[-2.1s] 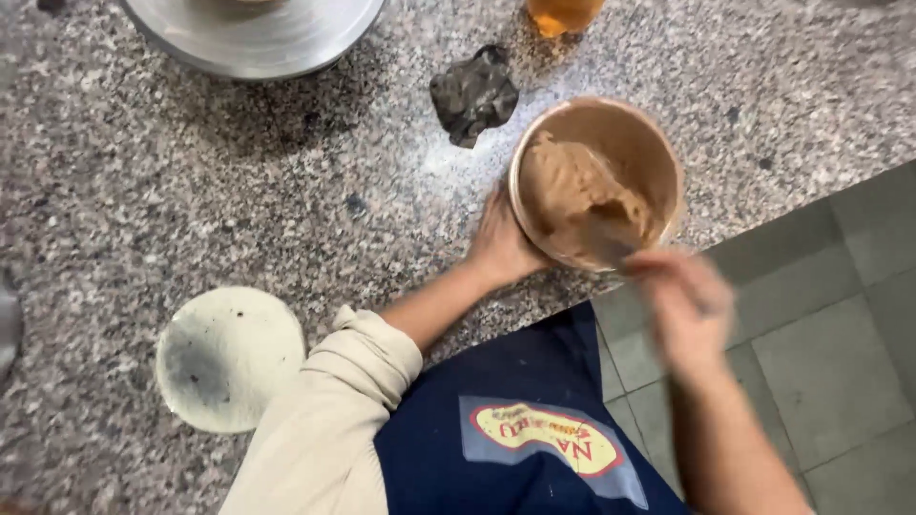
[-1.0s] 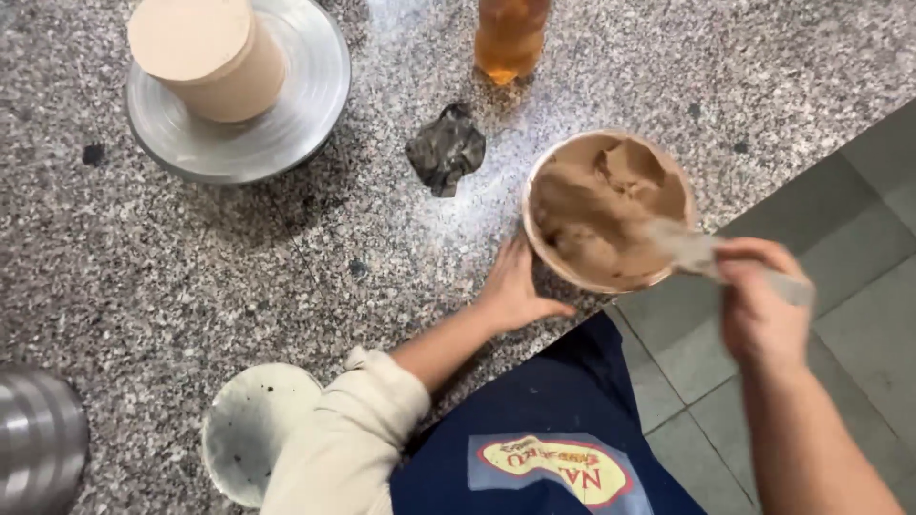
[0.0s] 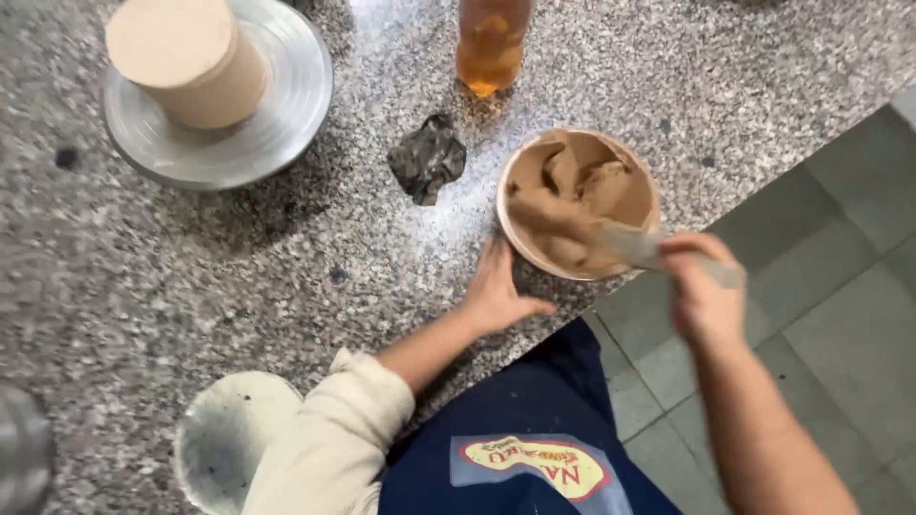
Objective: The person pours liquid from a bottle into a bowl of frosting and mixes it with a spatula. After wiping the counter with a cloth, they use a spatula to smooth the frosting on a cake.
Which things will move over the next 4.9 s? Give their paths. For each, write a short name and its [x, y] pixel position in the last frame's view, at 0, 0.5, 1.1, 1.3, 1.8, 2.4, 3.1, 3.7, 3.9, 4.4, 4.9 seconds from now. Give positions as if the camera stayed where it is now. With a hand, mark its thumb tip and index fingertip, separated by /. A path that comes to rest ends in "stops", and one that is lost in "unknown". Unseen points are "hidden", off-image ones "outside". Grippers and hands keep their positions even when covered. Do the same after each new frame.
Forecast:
bowl of chocolate frosting: [578, 205] [591, 198] [546, 182] [526, 172] [543, 150] [598, 154] [607, 147] [605, 145] [611, 128] [698, 67] [708, 26]
metal icing spatula: [630, 243] [572, 263] [568, 250] [574, 228] [679, 254] [595, 253] [640, 224] [670, 205] [687, 225] [862, 185] [796, 88]
left hand: [552, 312]/[507, 219] [549, 265]/[514, 194] [517, 255]/[469, 190] [514, 241]/[467, 177] [481, 218]/[431, 175] [575, 220]/[521, 154] [581, 222]/[526, 157] [574, 218]/[518, 152] [571, 202]/[522, 141] [639, 157]/[602, 120] [599, 178]/[573, 149]
right hand: [668, 255]/[662, 245] [600, 292]/[588, 285] [585, 278]/[574, 263] [612, 251]/[612, 243] [726, 295]/[739, 284] [627, 353]/[609, 342] [664, 271]/[657, 263] [730, 250]/[732, 234] [743, 270]/[739, 260] outside [851, 130]/[853, 116]

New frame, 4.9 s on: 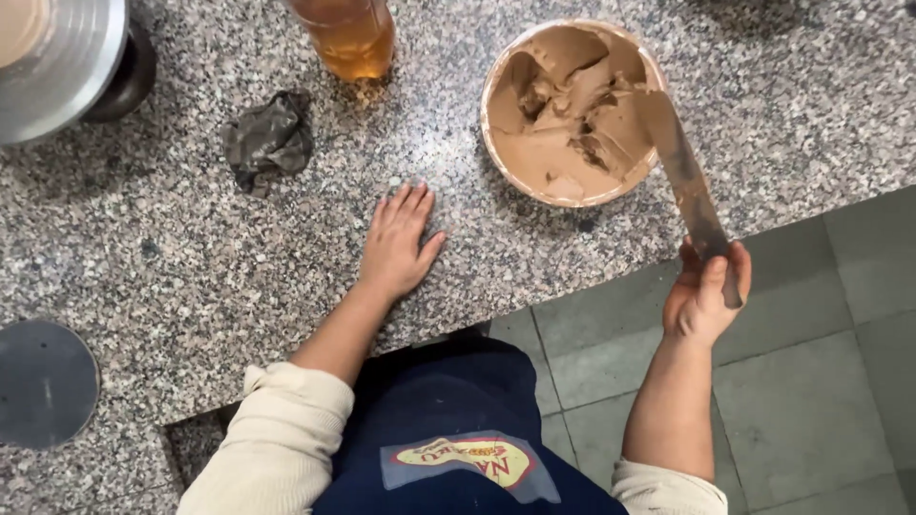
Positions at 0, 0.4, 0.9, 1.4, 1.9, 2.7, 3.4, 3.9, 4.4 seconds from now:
metal icing spatula: [693, 193] [538, 208] [537, 204] [645, 170] [670, 299] [311, 262] [205, 288] [212, 302] [247, 292]
dark gray cloth: [268, 140] [268, 140] [268, 140] [268, 140] [268, 140] [268, 140] [311, 129] [334, 34] [412, 190]
left hand: [443, 235]/[429, 192] [416, 252]/[411, 208] [389, 267]/[395, 236] [391, 268]/[396, 238] [388, 266]/[390, 239] [317, 351]/[349, 354] [227, 376]/[240, 373] [224, 398]/[246, 389] [244, 383]/[266, 382]
right hand: [720, 265]/[738, 246] [570, 278]/[584, 259] [516, 281]/[498, 258] [672, 236]/[689, 221] [690, 361]/[707, 351] [299, 383]/[281, 367] [290, 176]/[248, 138] outside [335, 243]/[348, 204]

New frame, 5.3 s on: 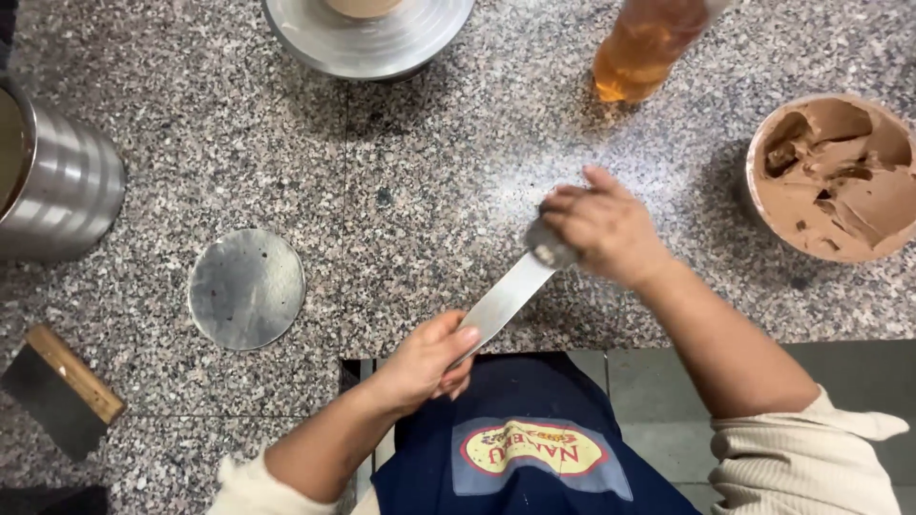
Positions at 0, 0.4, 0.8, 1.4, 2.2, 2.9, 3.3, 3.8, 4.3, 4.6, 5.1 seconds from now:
metal icing spatula: [508, 296] [449, 248] [368, 256] [373, 245] [424, 234] [435, 244] [560, 230] [474, 257] [389, 299] [429, 284] [492, 244]
dark gray cloth: [552, 240] [583, 190] [607, 150] [401, 256] [592, 71] [546, 221] [506, 303] [594, 132] [564, 60] [527, 98] [615, 162]
left hand: [473, 324]/[481, 337] [409, 327]/[420, 339] [358, 323]/[373, 329] [363, 304]/[377, 315] [411, 298]/[408, 302] [417, 293]/[431, 300] [486, 306]/[495, 304] [440, 315]/[444, 313] [402, 345]/[402, 347] [412, 341]/[414, 341] [446, 309]/[449, 312]
right hand: [552, 236]/[545, 221] [467, 237]/[460, 223] [585, 164]/[606, 136] [398, 263]/[386, 229] [581, 74]/[604, 39] [558, 222]/[543, 185] [510, 295]/[484, 276] [599, 123]/[624, 82] [563, 41]/[594, 2] [511, 105]/[531, 50] [593, 192]/[618, 142]

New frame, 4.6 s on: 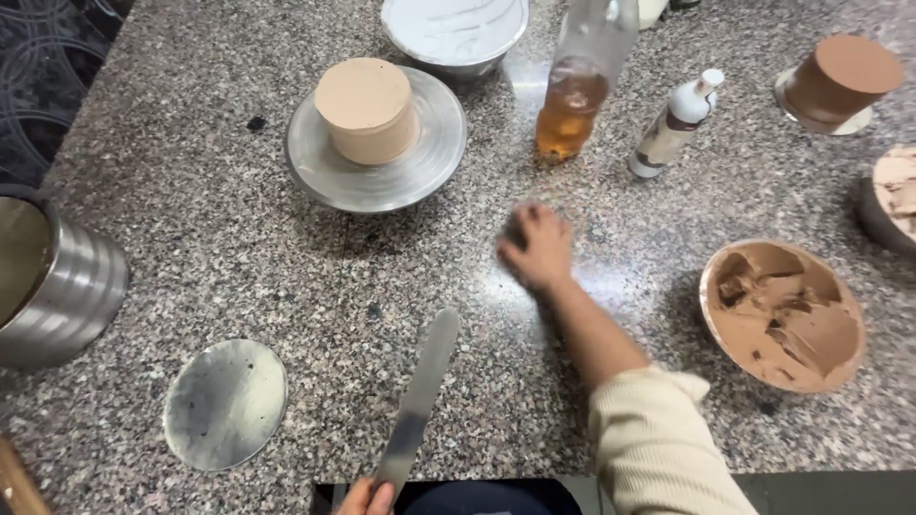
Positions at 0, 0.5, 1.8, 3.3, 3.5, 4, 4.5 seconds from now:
metal icing spatula: [417, 408] [481, 370] [678, 450] [663, 431] [663, 433] [656, 436] [686, 372]
dark gray cloth: [515, 240] [591, 298] [639, 272] stops
metal cake turntable: [376, 146] [376, 146] [376, 146] [536, 338] [540, 340] [526, 312] [512, 307]
light beige frosted cake: [366, 110] [366, 110] [366, 110] [545, 307] [550, 311] [533, 283] [521, 277]
left hand: [394, 472]/[396, 472] [432, 437]/[435, 440] [471, 478]/[476, 468] [431, 278]/[440, 273] [454, 274]/[456, 260] [432, 298]/[438, 270] [325, 275]/[341, 266]
right hand: [501, 247]/[518, 205] [574, 329]/[594, 287] [636, 463]/[619, 447] [621, 462]/[604, 445] [618, 465]/[602, 447] [612, 466]/[602, 442] [643, 445]/[674, 404]

